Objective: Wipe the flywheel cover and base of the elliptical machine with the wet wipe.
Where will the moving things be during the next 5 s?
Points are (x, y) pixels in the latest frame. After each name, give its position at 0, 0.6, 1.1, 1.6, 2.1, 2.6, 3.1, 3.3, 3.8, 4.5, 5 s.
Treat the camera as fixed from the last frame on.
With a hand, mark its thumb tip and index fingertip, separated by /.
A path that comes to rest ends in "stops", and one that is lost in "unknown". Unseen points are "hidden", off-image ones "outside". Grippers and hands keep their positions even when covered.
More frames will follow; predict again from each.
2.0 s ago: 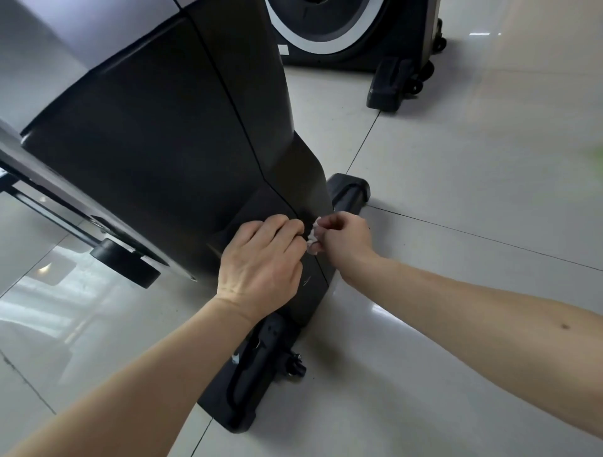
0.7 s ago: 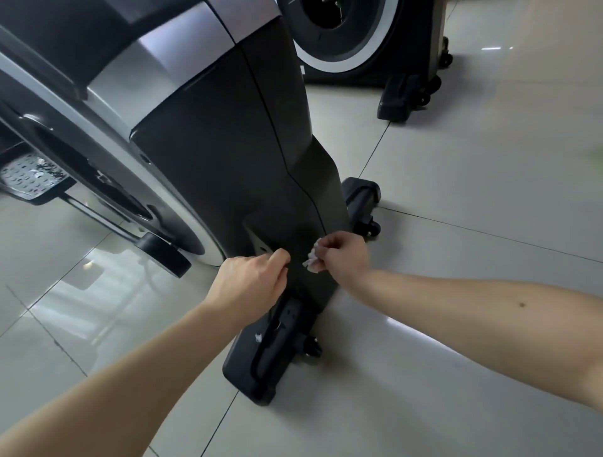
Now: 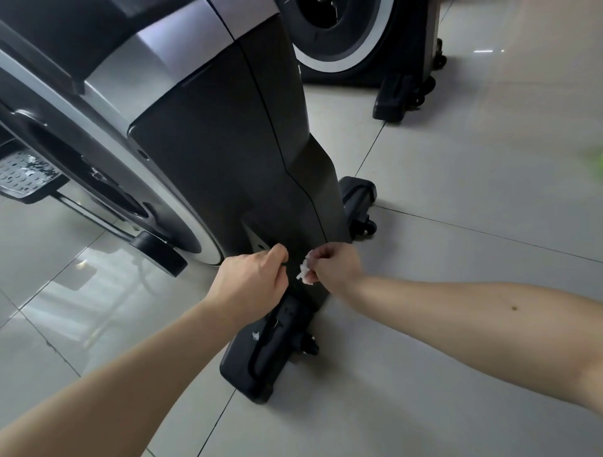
white wet wipe: (305, 269) (303, 252) (330, 283) (297, 244) (312, 281) (311, 286) (276, 242) (303, 278) (299, 303) (291, 306) (284, 293)
left hand: (282, 263)/(280, 263) (277, 270)/(277, 271) (268, 283)/(267, 286) (277, 283)/(279, 284) (259, 286)/(260, 289) (265, 293)/(265, 298) (259, 297)/(259, 303) (257, 301)/(256, 309) (302, 314)/(295, 320) (280, 312)/(268, 312) (273, 284)/(276, 290)
right hand: (312, 265)/(311, 265) (308, 247)/(309, 248) (337, 282)/(334, 277) (303, 241)/(303, 241) (323, 280)/(318, 276) (322, 282)/(318, 279) (282, 232)/(279, 236) (312, 271)/(306, 270) (294, 289)/(298, 298) (301, 294)/(303, 293) (296, 262)/(295, 268)

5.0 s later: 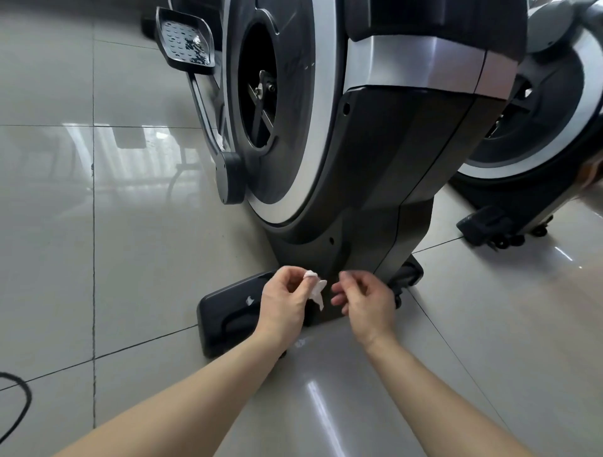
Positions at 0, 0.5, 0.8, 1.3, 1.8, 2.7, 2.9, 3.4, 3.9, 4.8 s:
white wet wipe: (316, 288) (329, 252) (321, 244) (317, 264) (305, 276) (306, 285) (307, 286) (308, 296) (284, 316) (274, 271)
left hand: (314, 274)/(311, 281) (331, 264)/(327, 244) (357, 272)/(323, 238) (354, 306)/(324, 261) (343, 311)/(311, 270) (330, 293)/(306, 276) (329, 291)/(313, 274) (318, 306)/(321, 310) (275, 309)/(281, 310) (217, 271)/(224, 275)
right hand: (344, 275)/(340, 278) (375, 237)/(367, 243) (379, 237)/(369, 243) (381, 241)/(371, 246) (379, 248)/(371, 254) (367, 257)/(360, 264) (359, 265)/(351, 272) (345, 298)/(340, 303) (296, 307)/(294, 308) (263, 299)/(275, 269)

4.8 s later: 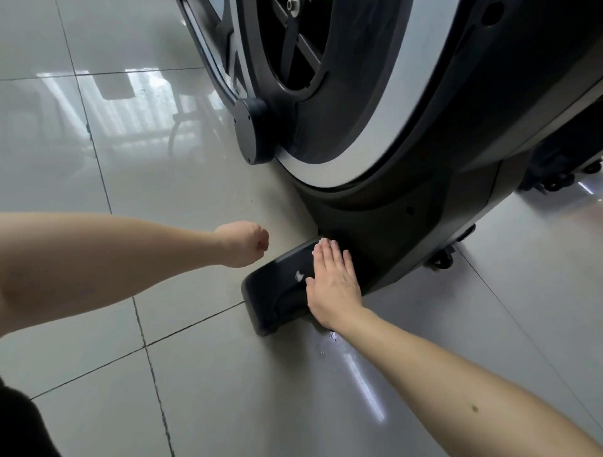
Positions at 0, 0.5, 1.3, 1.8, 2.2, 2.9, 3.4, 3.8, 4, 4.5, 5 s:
white wet wipe: (320, 242) (319, 247) (312, 250) (286, 276) (287, 277) (271, 269) (269, 279) (268, 287) (268, 291) (295, 290) (342, 274)
left hand: (257, 247)/(264, 249) (243, 252)/(247, 256) (243, 258)/(249, 261) (245, 257)/(251, 258) (231, 254)/(238, 254) (234, 257)/(239, 257) (217, 254)/(223, 255) unknown
right hand: (312, 274)/(322, 240) (310, 272)/(322, 249) (302, 270)/(314, 239) (288, 307)/(295, 287) (287, 310)/(297, 292) (257, 302)/(275, 263) (239, 283)/(255, 269) (266, 330)/(258, 332) (280, 297)/(267, 298) (278, 336)/(284, 303) (319, 314)/(334, 280)

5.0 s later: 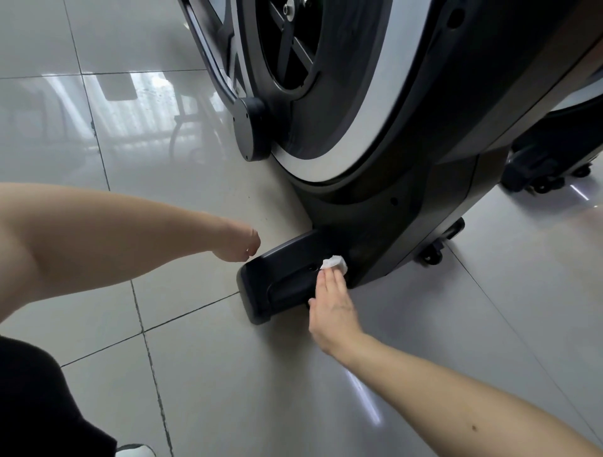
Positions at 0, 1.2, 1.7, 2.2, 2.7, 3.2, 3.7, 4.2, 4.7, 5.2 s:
white wet wipe: (334, 265) (353, 222) (318, 292) (324, 302) hidden hidden hidden hidden hidden hidden
left hand: (242, 251)/(249, 253) (284, 261)/(283, 263) (292, 284)/(312, 283) (315, 289)/(305, 291) unknown
right hand: (311, 303)/(326, 271) (371, 241)/(363, 248) (339, 282)/(330, 286) (354, 300)/(342, 298) unknown

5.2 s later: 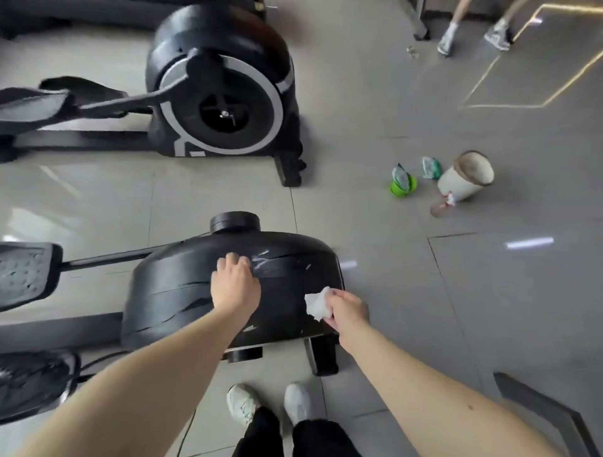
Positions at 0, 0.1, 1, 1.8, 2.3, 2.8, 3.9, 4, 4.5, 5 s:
white wet wipe: (318, 303) (318, 297) (298, 257) (311, 263) (310, 253) (326, 243) (309, 263) (308, 263) (296, 247) (294, 249)
left hand: (252, 275)/(245, 263) (253, 271)/(238, 251) (245, 281)/(227, 237) (246, 281)/(228, 236) (246, 280)/(229, 237) (245, 280)/(228, 237) (245, 281)/(226, 236) (244, 280)/(226, 237) (245, 281)/(227, 238) (220, 270)/(213, 232)
right hand: (325, 298)/(323, 294) (326, 296)/(321, 289) (284, 270)/(298, 257) (298, 271)/(312, 263) (282, 259)/(299, 250) (315, 246)/(328, 246) (286, 271)/(300, 262) (288, 274)/(297, 265) (272, 255)/(287, 246) (269, 252)/(294, 249)

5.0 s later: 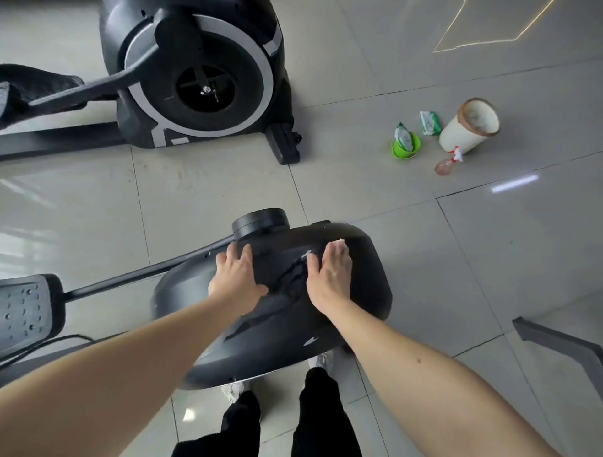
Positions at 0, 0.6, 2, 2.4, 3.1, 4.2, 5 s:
white wet wipe: (338, 244) (306, 248) (293, 235) (202, 258) (279, 271) (320, 302) (391, 303)
left hand: (263, 285)/(244, 241) (243, 289)/(229, 251) (174, 280)/(177, 282) (159, 274)/(170, 289) (200, 289)/(196, 272) (295, 302)/(294, 277) (313, 309)/(304, 274)
right hand: (313, 253)/(336, 243) (280, 269)/(305, 250) (276, 253)/(294, 235) (196, 295)/(206, 263) (260, 308)/(284, 273) (293, 332)/(318, 305) (368, 302)/(385, 301)

